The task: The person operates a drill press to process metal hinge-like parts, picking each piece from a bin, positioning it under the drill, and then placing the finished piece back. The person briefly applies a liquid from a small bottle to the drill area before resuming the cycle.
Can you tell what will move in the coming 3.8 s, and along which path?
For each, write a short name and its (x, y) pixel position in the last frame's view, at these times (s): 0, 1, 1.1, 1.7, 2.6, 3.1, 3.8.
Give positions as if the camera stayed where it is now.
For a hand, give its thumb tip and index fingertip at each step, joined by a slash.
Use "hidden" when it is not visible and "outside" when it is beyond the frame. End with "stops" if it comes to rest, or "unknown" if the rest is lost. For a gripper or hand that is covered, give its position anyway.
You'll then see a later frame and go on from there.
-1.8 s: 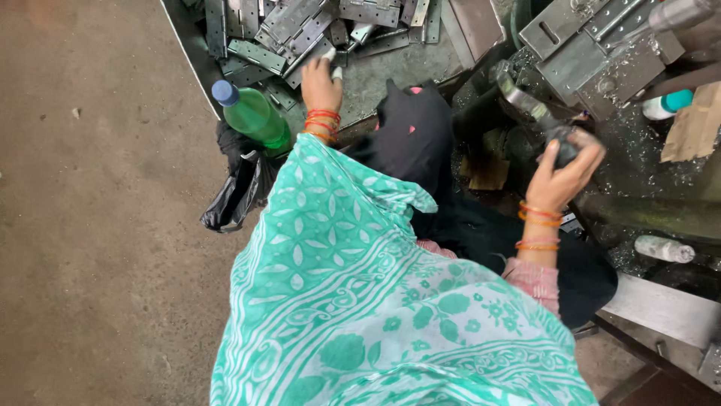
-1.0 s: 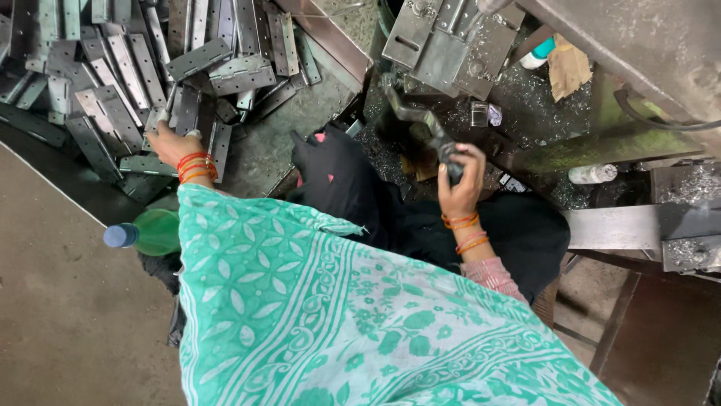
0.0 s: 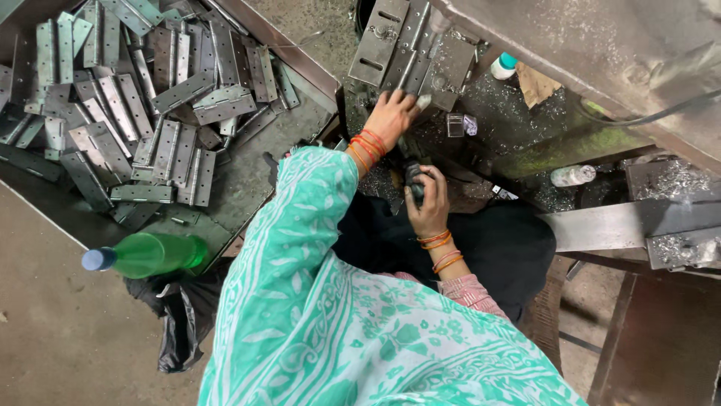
steel hinge with holes: (408, 74) (420, 60) (421, 55) (427, 54) (436, 43) (437, 37) (418, 68)
left hand: (407, 116)/(420, 98) (415, 104)/(420, 85) (411, 92)/(411, 79) (415, 87)/(412, 80) (423, 73)/(424, 66) (429, 63)/(424, 54) (408, 105)/(400, 102)
right hand: (408, 188)/(418, 177) (403, 203)/(423, 170) (408, 191)/(427, 157) (414, 187)/(430, 155) (401, 206)/(420, 170) (408, 199)/(423, 163) (405, 173)/(420, 147)

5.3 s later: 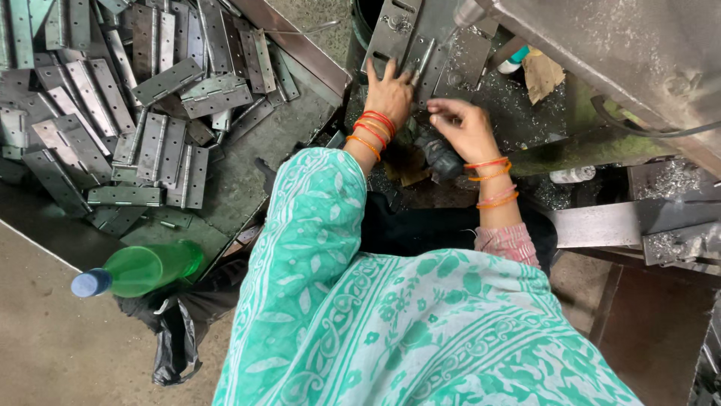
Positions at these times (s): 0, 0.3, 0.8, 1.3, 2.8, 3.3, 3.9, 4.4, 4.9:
metal lever with black knob: (428, 143) (411, 157) (419, 146) (415, 155) (415, 128) (414, 125) (402, 139) (404, 146) (407, 165)
steel hinge with holes: (424, 64) (425, 59) (429, 47) (432, 42) (442, 17) stops
steel hinge with holes: (187, 177) (187, 177) (187, 177) (187, 177) (187, 177) (183, 158) (299, 71) (418, 64) (427, 59)
left hand: (408, 100)/(412, 78) (409, 95)/(410, 82) (419, 74)/(418, 56) (422, 69)/(418, 59) (371, 38)/(360, 29) (217, 165)/(211, 150) (303, 90)/(279, 60) (397, 104)/(418, 72) (418, 104)/(417, 78)
right hand: (436, 122)/(432, 106) (411, 196)/(418, 159) (421, 169)/(428, 148) (416, 186)/(422, 159) (436, 158)/(438, 142) (434, 155)/(436, 141) (405, 170)/(409, 153) (402, 175)/(412, 156) (397, 200)/(399, 177)

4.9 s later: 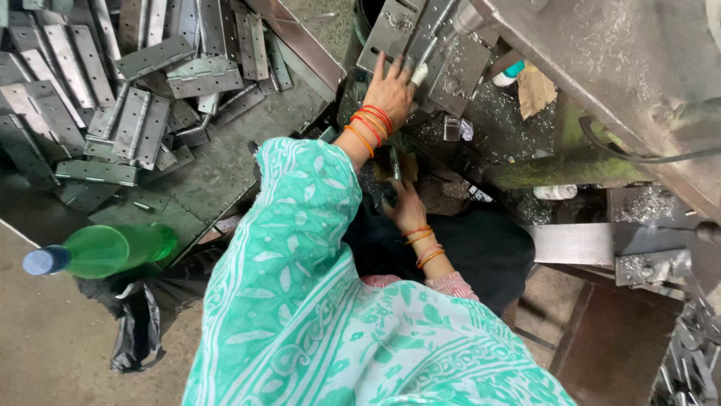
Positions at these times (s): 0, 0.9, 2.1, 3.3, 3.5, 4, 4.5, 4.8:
metal lever with black knob: (395, 167) (401, 156) (396, 168) (400, 151) (400, 154) (412, 170) stops
steel hinge with holes: (424, 62) (436, 39) (439, 33) (427, 48) (415, 72) (421, 84) (431, 88) (418, 70)
left hand: (411, 107)/(412, 81) (424, 74)/(421, 69) (424, 75)/(424, 69) (410, 91)/(409, 78) (404, 111)/(399, 105) (405, 94)/(412, 75) (405, 65)/(409, 40) (407, 114)/(406, 88)
right hand: (383, 201)/(386, 179) (401, 188)/(410, 167) (384, 200)/(391, 177) (397, 177)/(404, 156) (395, 176)/(401, 161) (424, 146)/(437, 127) (455, 112)/(461, 101) (414, 133)/(418, 107)

